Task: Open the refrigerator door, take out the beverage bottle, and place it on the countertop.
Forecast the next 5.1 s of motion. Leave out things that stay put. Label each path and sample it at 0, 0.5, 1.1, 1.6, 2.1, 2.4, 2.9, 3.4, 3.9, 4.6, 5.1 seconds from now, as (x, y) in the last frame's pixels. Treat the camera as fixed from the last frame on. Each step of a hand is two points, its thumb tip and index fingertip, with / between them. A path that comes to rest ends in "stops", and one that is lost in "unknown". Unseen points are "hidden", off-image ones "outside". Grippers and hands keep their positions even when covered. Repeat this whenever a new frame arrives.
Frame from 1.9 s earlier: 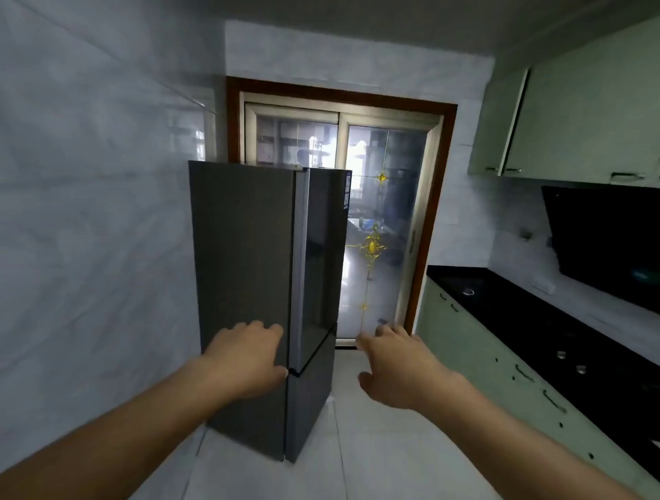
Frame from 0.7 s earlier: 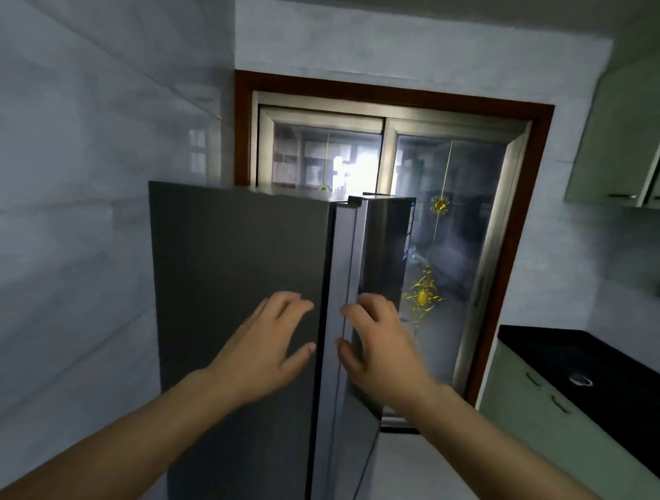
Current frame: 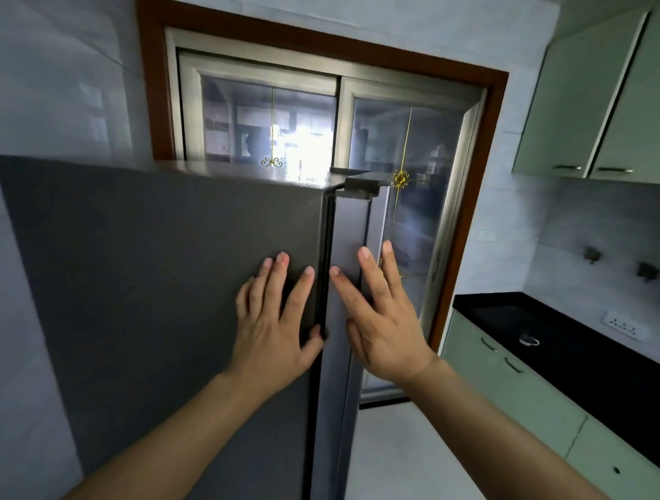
dark grey refrigerator door: (349, 345) (372, 352) (416, 353) (452, 318) (440, 307) (443, 302) (433, 286) (415, 276) (420, 273) (407, 268) (442, 273)
left hand: (314, 328)/(303, 267) (310, 329)/(302, 267) (326, 248)/(319, 191) (328, 238)/(307, 183) (334, 231)/(306, 182) (330, 231)/(305, 184) (332, 230)/(318, 180) (337, 219)/(331, 184) unknown
right hand: (352, 306)/(338, 266) (378, 310)/(366, 270) (370, 310)/(373, 280) (464, 307)/(476, 300) (406, 288)/(414, 266) (406, 278)/(411, 264) (384, 258)/(386, 240) (414, 260)/(405, 250) (407, 252)/(408, 242) (414, 249)/(413, 242) (374, 271)/(371, 262)

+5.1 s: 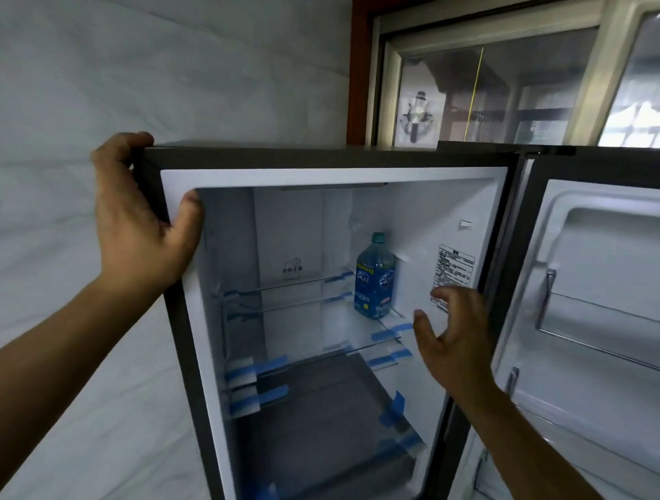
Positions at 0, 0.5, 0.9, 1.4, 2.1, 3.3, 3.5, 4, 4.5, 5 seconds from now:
blue plastic beverage bottle: (374, 277) (375, 277) (372, 275) (352, 300) (399, 376) hidden hidden hidden hidden hidden
light blue bottle cap: (378, 238) (379, 237) (374, 237) (356, 251) (440, 242) hidden hidden hidden hidden hidden
left hand: (194, 188)/(147, 139) (193, 188)/(141, 136) (185, 189)/(136, 143) (191, 190)/(142, 143) (330, 461)/(343, 377) unknown
right hand: (416, 311)/(430, 296) (359, 287)/(377, 280) (356, 290)/(371, 278) (333, 326)/(346, 306) (343, 454)/(399, 376) unknown

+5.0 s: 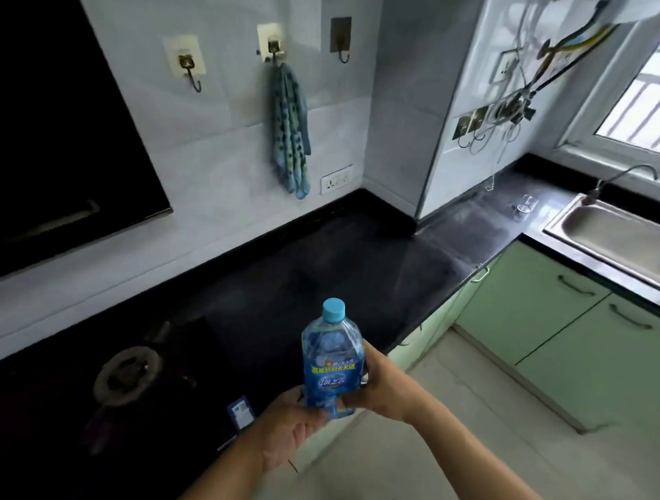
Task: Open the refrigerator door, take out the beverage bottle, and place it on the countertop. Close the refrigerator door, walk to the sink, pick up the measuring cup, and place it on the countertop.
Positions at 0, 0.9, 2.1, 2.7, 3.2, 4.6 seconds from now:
blue plastic beverage bottle: (333, 364) (383, 275) (370, 278) (378, 277) hidden hidden
light blue bottle cap: (333, 309) (380, 252) (365, 264) (376, 252) hidden hidden
left hand: (331, 423)/(333, 394) (374, 324)/(368, 310) (372, 310)/(359, 307) (326, 358)/(299, 345) outside unknown
right hand: (340, 402)/(336, 349) (385, 303)/(376, 275) (375, 302)/(377, 292) (353, 336)/(342, 328) outside unknown

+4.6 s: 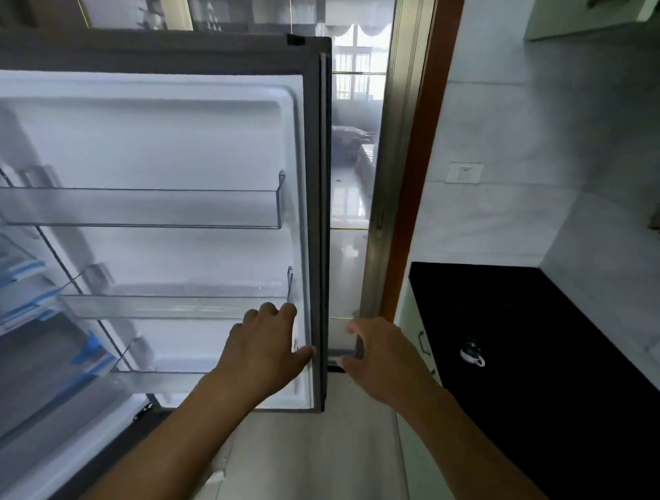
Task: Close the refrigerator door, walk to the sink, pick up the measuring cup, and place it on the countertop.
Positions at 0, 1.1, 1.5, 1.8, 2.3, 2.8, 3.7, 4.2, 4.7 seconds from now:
dark grey refrigerator door: (186, 227) (218, 262) outside outside outside outside outside hidden hidden
left hand: (317, 342)/(294, 314) (246, 381)/(209, 349) outside outside outside outside unknown
right hand: (334, 351)/(342, 325) (259, 348)/(277, 290) outside/(50, 436) outside outside outside outside unknown

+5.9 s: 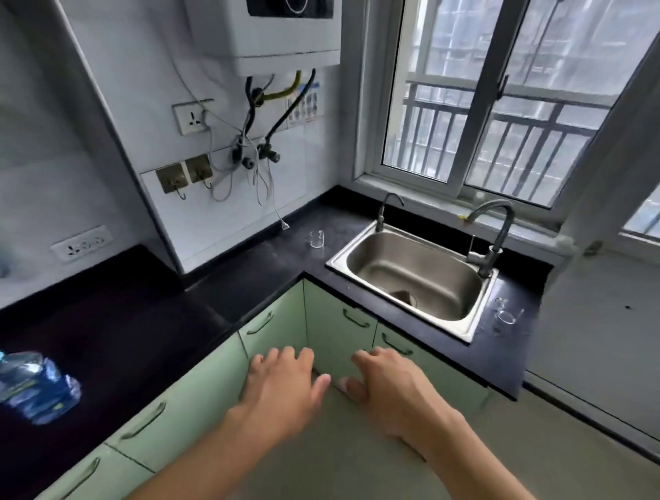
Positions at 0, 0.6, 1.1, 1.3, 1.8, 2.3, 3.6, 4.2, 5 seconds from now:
small clear measuring cup: (317, 239) (317, 239) (317, 239) (317, 239) (317, 239) (314, 239) (228, 264) (47, 408) outside
left hand: (328, 370)/(306, 365) (282, 264)/(267, 269) (286, 245)/(273, 248) (290, 245)/(277, 248) (307, 247)/(299, 249) (302, 245)/(293, 246) (233, 272)/(230, 264) (47, 433)/(41, 422) outside
right hand: (341, 374)/(362, 374) (294, 263)/(304, 261) (309, 246)/(317, 246) (316, 245)/(321, 246) (326, 235)/(327, 231) (313, 236)/(315, 229) (234, 256)/(219, 247) (43, 413)/(21, 398) outside

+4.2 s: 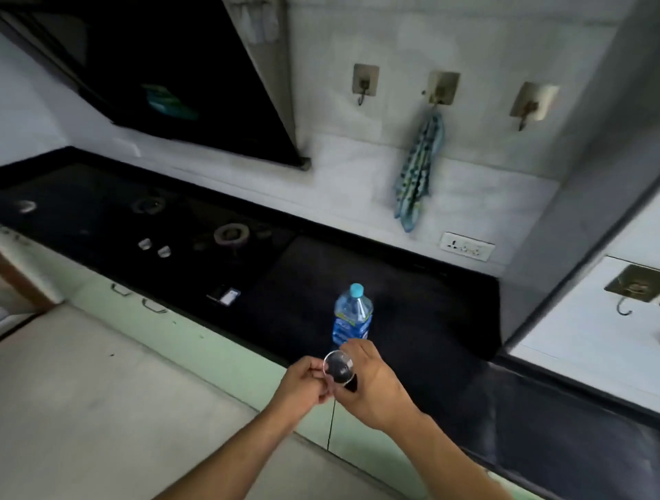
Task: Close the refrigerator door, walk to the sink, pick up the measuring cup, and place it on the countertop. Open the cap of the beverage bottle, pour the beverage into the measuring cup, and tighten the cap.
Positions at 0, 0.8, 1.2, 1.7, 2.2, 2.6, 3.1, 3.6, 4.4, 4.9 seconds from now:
blue plastic beverage bottle: (353, 318) (353, 318) (353, 318) (353, 318) (353, 318) (348, 321) (349, 293) (316, 276) (303, 257) (304, 262)
small clear measuring cup: (338, 368) (293, 323) (295, 323) (301, 334) (296, 314) stops
light blue bottle cap: (356, 291) (356, 291) (356, 291) (356, 291) (356, 291) (359, 274) (364, 251) (351, 237) (331, 214) (329, 217)
left hand: (323, 389)/(328, 375) (278, 333)/(287, 324) (281, 325)/(287, 322) (287, 335)/(291, 332) (293, 310)/(296, 300) (333, 312)/(346, 289) (335, 293)/(350, 266) (294, 266)/(308, 245) (279, 252)/(292, 225) (280, 258)/(293, 230)
right hand: (333, 385)/(337, 356) (286, 325)/(292, 307) (287, 325)/(297, 308) (292, 334)/(305, 318) (293, 313)/(300, 301) (344, 282)/(360, 277) (352, 245)/(364, 248) (330, 203)/(341, 216) (321, 199)/(330, 217) (315, 202)/(328, 220)

